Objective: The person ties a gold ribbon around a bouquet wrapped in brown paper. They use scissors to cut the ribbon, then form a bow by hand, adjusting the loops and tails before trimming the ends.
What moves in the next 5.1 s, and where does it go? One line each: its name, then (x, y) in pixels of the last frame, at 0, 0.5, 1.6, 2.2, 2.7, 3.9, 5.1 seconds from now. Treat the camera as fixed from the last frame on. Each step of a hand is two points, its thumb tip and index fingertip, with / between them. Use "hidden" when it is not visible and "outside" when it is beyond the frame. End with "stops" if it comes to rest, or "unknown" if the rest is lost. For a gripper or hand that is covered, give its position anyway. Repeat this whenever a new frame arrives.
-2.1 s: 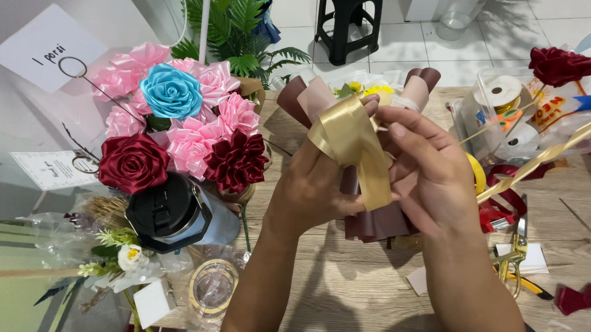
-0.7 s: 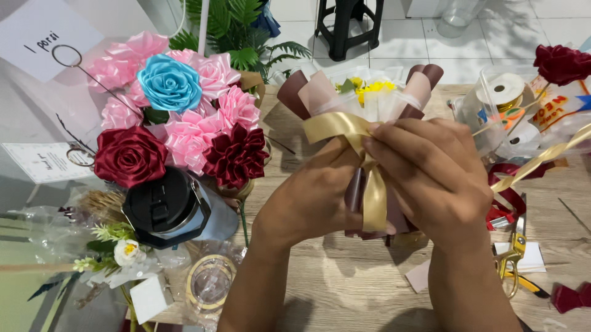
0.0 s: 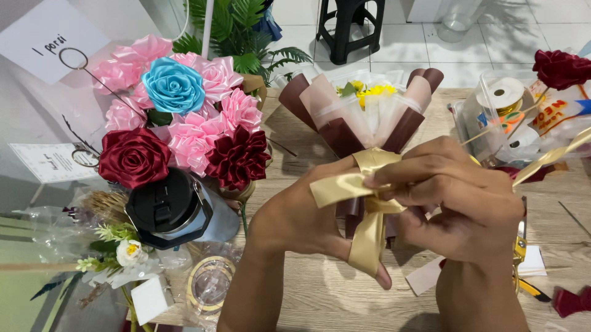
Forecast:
gold satin ribbon bow: (371, 194) (369, 185) (353, 169) (324, 135) (372, 172) (370, 172) (367, 161)
left hand: (381, 288)/(404, 191) (386, 240)/(386, 152) (371, 230)/(355, 156) (349, 171)/(312, 85) (397, 213)/(377, 126) (382, 188)/(384, 147) (364, 147)/(363, 138)
right hand: (388, 193)/(407, 208) (382, 203)/(379, 175) (421, 174)/(417, 177) (430, 166)/(431, 171) (403, 179)/(389, 156) (374, 185)/(387, 192) (376, 174)/(394, 166)

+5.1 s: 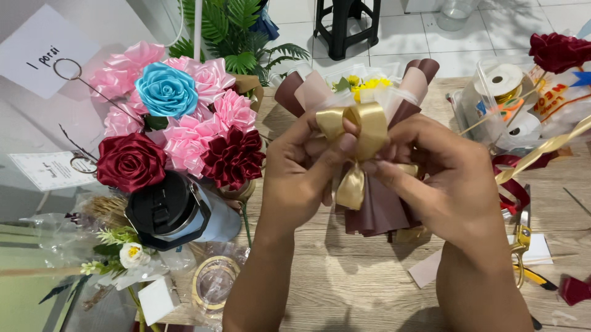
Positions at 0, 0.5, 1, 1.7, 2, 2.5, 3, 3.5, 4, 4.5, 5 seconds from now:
gold satin ribbon bow: (356, 155) (368, 144) (379, 145) (373, 155) (370, 160) (366, 147) (377, 147) (359, 143) (349, 150) (350, 158) (400, 165)
left hand: (351, 140)/(350, 132) (347, 138)/(360, 144) (373, 163)/(358, 108) (356, 146)/(348, 91) (366, 156)/(348, 92) (364, 151)/(328, 78) (382, 164)/(348, 81) (355, 162)/(342, 80) (363, 159)/(337, 82) (359, 164)/(354, 91) (336, 145)/(333, 144)
right hand: (367, 168)/(385, 158) (381, 156)/(380, 125) (383, 145)/(383, 116) (393, 133)/(391, 120) (380, 135)/(374, 116) (389, 146)/(392, 119) (403, 132)/(408, 122) (367, 150)/(369, 127) (377, 130)/(381, 126) (378, 148)/(368, 166) (436, 120)/(422, 143)

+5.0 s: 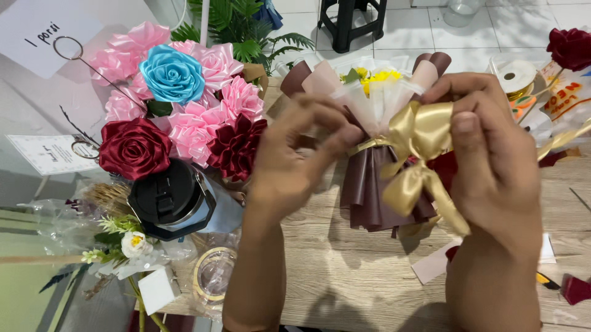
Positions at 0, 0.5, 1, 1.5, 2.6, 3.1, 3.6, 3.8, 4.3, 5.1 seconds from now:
gold satin ribbon bow: (419, 160) (380, 132) (327, 94) (333, 112) (372, 145) (356, 150) (332, 142) (347, 150) (385, 167) (371, 161)
left hand: (354, 137)/(347, 136) (380, 142)/(376, 129) (336, 114)/(318, 94) (323, 132)/(317, 117) (355, 118)/(364, 100) (354, 124)/(344, 109) (313, 116)/(312, 113) (315, 116)/(318, 105) (338, 134)/(364, 94) (360, 147)/(358, 113)
right hand: (463, 113)/(442, 138) (395, 144)/(401, 131) (416, 147)/(426, 160) (365, 200)/(368, 159) (387, 183)/(381, 159) (364, 159)/(379, 149) (353, 187)/(335, 175) (375, 182)/(362, 172) (428, 184)/(416, 189) (416, 157)/(420, 118)

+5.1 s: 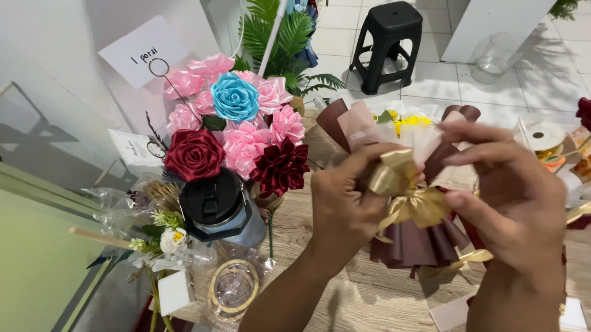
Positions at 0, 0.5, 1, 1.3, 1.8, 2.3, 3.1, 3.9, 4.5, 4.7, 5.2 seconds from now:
gold satin ribbon bow: (410, 192) (413, 187) (434, 175) (433, 180) (427, 182) (429, 192) (351, 227) (262, 265) (302, 267) (305, 271) (341, 289)
left hand: (401, 179)/(403, 149) (421, 173)/(418, 153) (440, 207)/(425, 132) (445, 194)/(428, 132) (429, 186)/(412, 155) (432, 196)/(424, 185) (354, 233)/(348, 226) (263, 262)/(260, 261) (279, 252)/(270, 220) (275, 244)/(266, 225) (323, 331)/(302, 243)
right hand: (451, 195)/(457, 160) (420, 180)/(422, 181) (441, 165)/(446, 168) (437, 167)/(436, 168) (441, 179)/(432, 167) (453, 170)/(436, 179) (357, 203)/(330, 204) (287, 300)/(278, 294) (334, 303)/(322, 304) (341, 304)/(328, 306) (382, 278)/(363, 278)

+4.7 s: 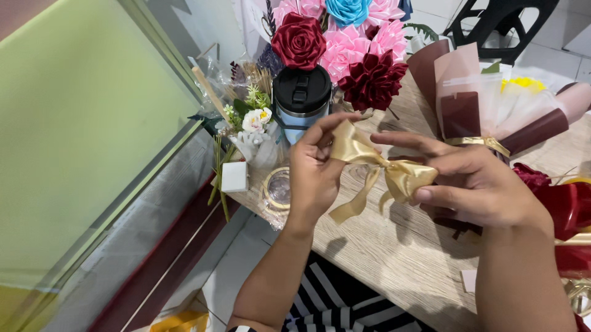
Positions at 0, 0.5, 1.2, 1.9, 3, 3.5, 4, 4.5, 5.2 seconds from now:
gold satin ribbon bow: (383, 165) (423, 180) (553, 169) (542, 142) (533, 153) (484, 197) (542, 163) (539, 157) (562, 168)
left hand: (357, 139)/(355, 119) (393, 210)/(391, 138) (554, 168)/(550, 159) (546, 139)/(535, 135) (545, 147)/(545, 123) (540, 164)/(569, 136) (553, 123)/(573, 116) (526, 115)/(538, 139) outside/(583, 171)
right hand: (415, 196)/(398, 198) (472, 178)/(452, 173) (588, 182)/(557, 165) outside (521, 199)/(554, 184) (509, 220)/(509, 225) (542, 199)/(540, 187) (538, 203)/(541, 202) (558, 217)/(551, 213)

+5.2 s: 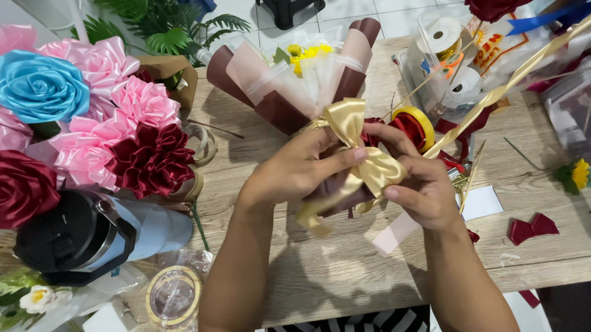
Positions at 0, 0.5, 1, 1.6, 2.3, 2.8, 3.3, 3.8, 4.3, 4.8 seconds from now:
gold satin ribbon bow: (361, 152) (367, 161) (372, 165) (374, 158) (354, 142) (320, 136) (350, 134) (374, 118) (352, 143) (321, 123)
left hand: (373, 148)/(372, 153) (380, 155)/(378, 164) (371, 178)/(381, 159) (373, 146)/(377, 105) (323, 100)/(317, 78) (285, 111)/(289, 102) (270, 122)/(352, 120) (356, 156)/(345, 87) (347, 157)/(346, 146) (317, 139)/(317, 118)
right hand: (386, 194)/(382, 187) (402, 197)/(395, 189) (398, 208)/(392, 200) (366, 192)/(381, 194) (386, 196)/(379, 177) (369, 174)/(395, 168) (401, 85)/(401, 120) (446, 35)/(427, 103) (351, 95)/(396, 122) (392, 65)/(368, 42)

